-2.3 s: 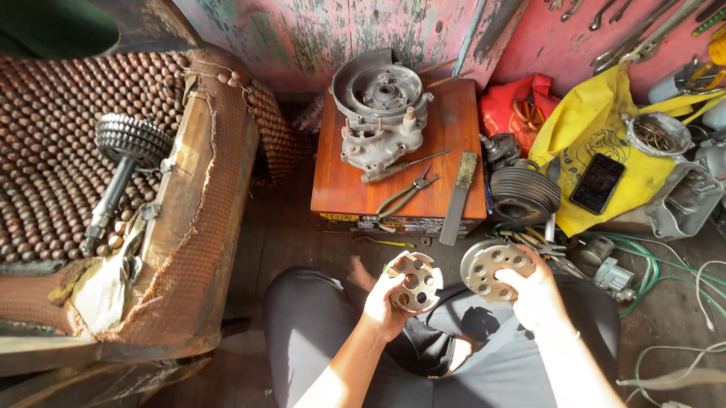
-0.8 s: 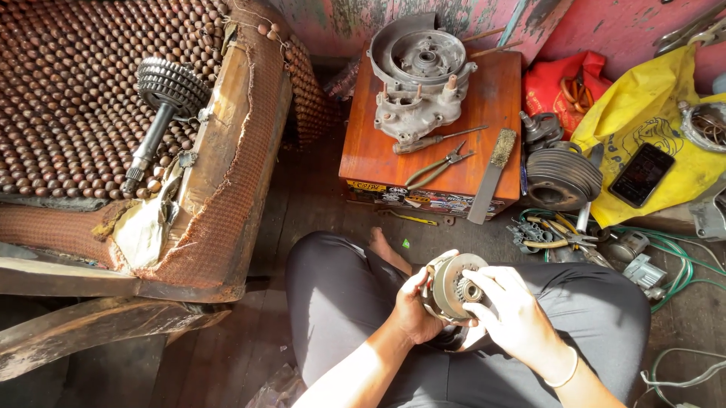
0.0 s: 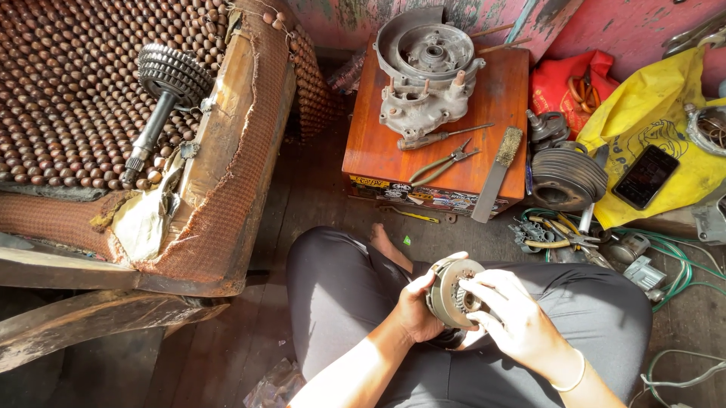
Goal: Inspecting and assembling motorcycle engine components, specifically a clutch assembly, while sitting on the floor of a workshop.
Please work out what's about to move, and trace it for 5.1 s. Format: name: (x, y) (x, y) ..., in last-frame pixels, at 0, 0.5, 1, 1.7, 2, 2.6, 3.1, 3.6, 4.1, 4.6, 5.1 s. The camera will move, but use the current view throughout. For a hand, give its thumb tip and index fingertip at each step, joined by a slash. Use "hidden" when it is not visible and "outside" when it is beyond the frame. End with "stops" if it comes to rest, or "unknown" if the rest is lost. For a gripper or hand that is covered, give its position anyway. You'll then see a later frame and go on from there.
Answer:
metal clutch disc with center gear: (463, 292) (462, 290) (470, 296) (471, 295) (471, 295) (463, 295) (457, 291) (455, 288) (461, 294) (479, 299) (533, 313)
left hand: (435, 276)/(464, 255) (433, 276)/(457, 253) (435, 269)/(467, 257) (439, 268)/(469, 255) (440, 266)/(468, 256) (438, 270)/(470, 256) (429, 278)/(461, 249) (443, 304)/(459, 251) (444, 294)/(464, 254) (427, 278)/(458, 251) (424, 272)/(458, 243)
right hand: (475, 309)/(464, 284) (464, 307)/(472, 297) (478, 310)/(475, 298) (479, 312)/(477, 300) (479, 311)/(476, 300) (468, 308)/(465, 297) (458, 304)/(463, 276) (458, 302)/(458, 288) (457, 303)/(476, 276) (486, 307)/(500, 285) (505, 336)/(528, 293)

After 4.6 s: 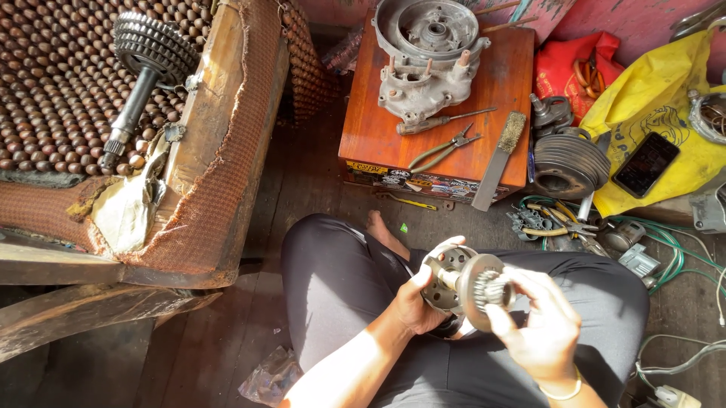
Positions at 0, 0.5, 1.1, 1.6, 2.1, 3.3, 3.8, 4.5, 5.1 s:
round metal clutch basket with holes: (448, 279) (449, 278) (449, 277) (453, 279) (455, 281) (459, 289) (461, 290) (453, 294) (451, 292)
metal clutch disc with center gear: (484, 291) (536, 305) (530, 308) (529, 314) (522, 311) (525, 309) (507, 307) (468, 299) (463, 297)
left hand: (430, 269)/(462, 240) (427, 262)/(461, 232) (430, 263)/(459, 232) (437, 271)/(462, 241) (442, 276)/(465, 245) (438, 281)/(476, 255) (440, 280)/(479, 256) (443, 278)/(477, 274) (445, 276)/(473, 264)
right hand: (492, 300)/(507, 277) (507, 326)/(532, 284) (518, 327)/(525, 284) (540, 326)/(522, 284) (540, 328)/(523, 281) (506, 328)/(518, 278) (483, 317)/(506, 277) (440, 313)/(466, 277) (436, 318)/(461, 271)

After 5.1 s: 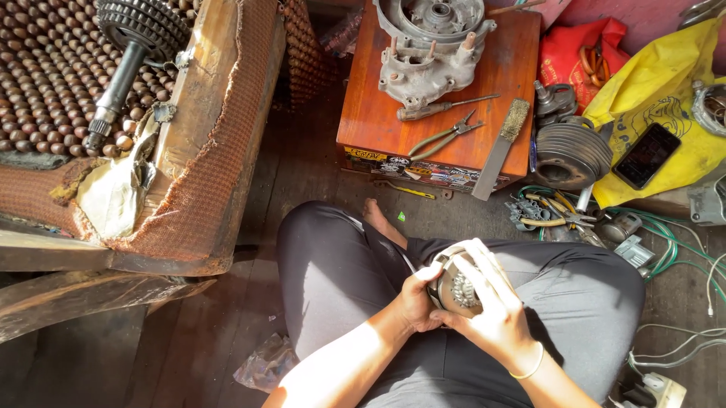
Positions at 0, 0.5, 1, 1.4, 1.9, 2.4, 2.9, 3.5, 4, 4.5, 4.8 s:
round metal clutch basket with holes: (450, 282) (452, 280) (455, 280) (456, 284) (454, 284) (458, 283) (465, 290) (468, 295) (468, 294) (462, 290) (461, 291)
metal clutch disc with center gear: (463, 288) (458, 281) (462, 281) (459, 283) (460, 285) (461, 284) (478, 292) (482, 296) (482, 295) (466, 291) (464, 292)
left hand: (444, 266)/(473, 254) (437, 267)/(473, 243) (441, 275)/(472, 245) (445, 291)/(476, 248) (434, 264)/(477, 247) (435, 263)/(477, 246) (478, 325)/(478, 248) (480, 330)/(479, 253) (480, 329)/(480, 250) (431, 258)/(483, 250) (425, 256)/(485, 252)
right hand: (435, 309)/(462, 262) (460, 294)/(472, 279) (460, 297)/(471, 268) (461, 297)/(469, 285) (456, 300)/(461, 283) (454, 302)/(471, 279) (475, 309)/(483, 281) (481, 309)/(489, 285) (481, 313)/(483, 285) (515, 289)/(515, 285) (514, 294)/(524, 275)

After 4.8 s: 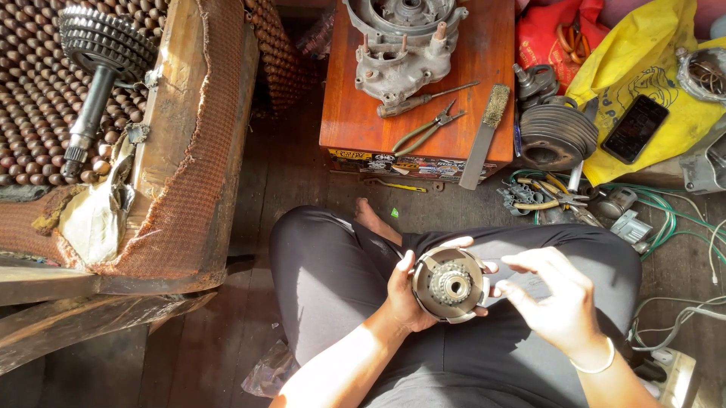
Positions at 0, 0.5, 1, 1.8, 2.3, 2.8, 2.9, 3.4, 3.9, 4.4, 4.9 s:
round metal clutch basket with holes: (449, 284) (449, 283) (453, 286) (451, 282) (443, 275) (443, 277) (443, 277) (444, 280) (442, 274) (443, 270) (440, 264)
metal clutch disc with center gear: (451, 284) (453, 286) (457, 286) (455, 283) (446, 276) (448, 278) (447, 278) (449, 281) (445, 277) (448, 273) (444, 263)
left hand: (410, 252)/(471, 243) (416, 253)/(471, 242) (415, 246)/(474, 245) (400, 243)/(469, 235) (391, 239)/(459, 227) (390, 242)/(461, 231) (390, 242)/(460, 231) (392, 245)/(465, 234) (395, 243)/(462, 232) (398, 243)/(457, 228) (425, 250)/(437, 231)
right hand: (500, 283)/(508, 263) (439, 311)/(482, 289) (447, 309)/(481, 282) (456, 314)/(459, 253) (454, 283)/(481, 276) (447, 298)/(454, 264) (447, 292)/(458, 269) (440, 301)/(479, 278) (443, 291)/(442, 266) (448, 292)/(464, 253) (442, 280)/(449, 243)

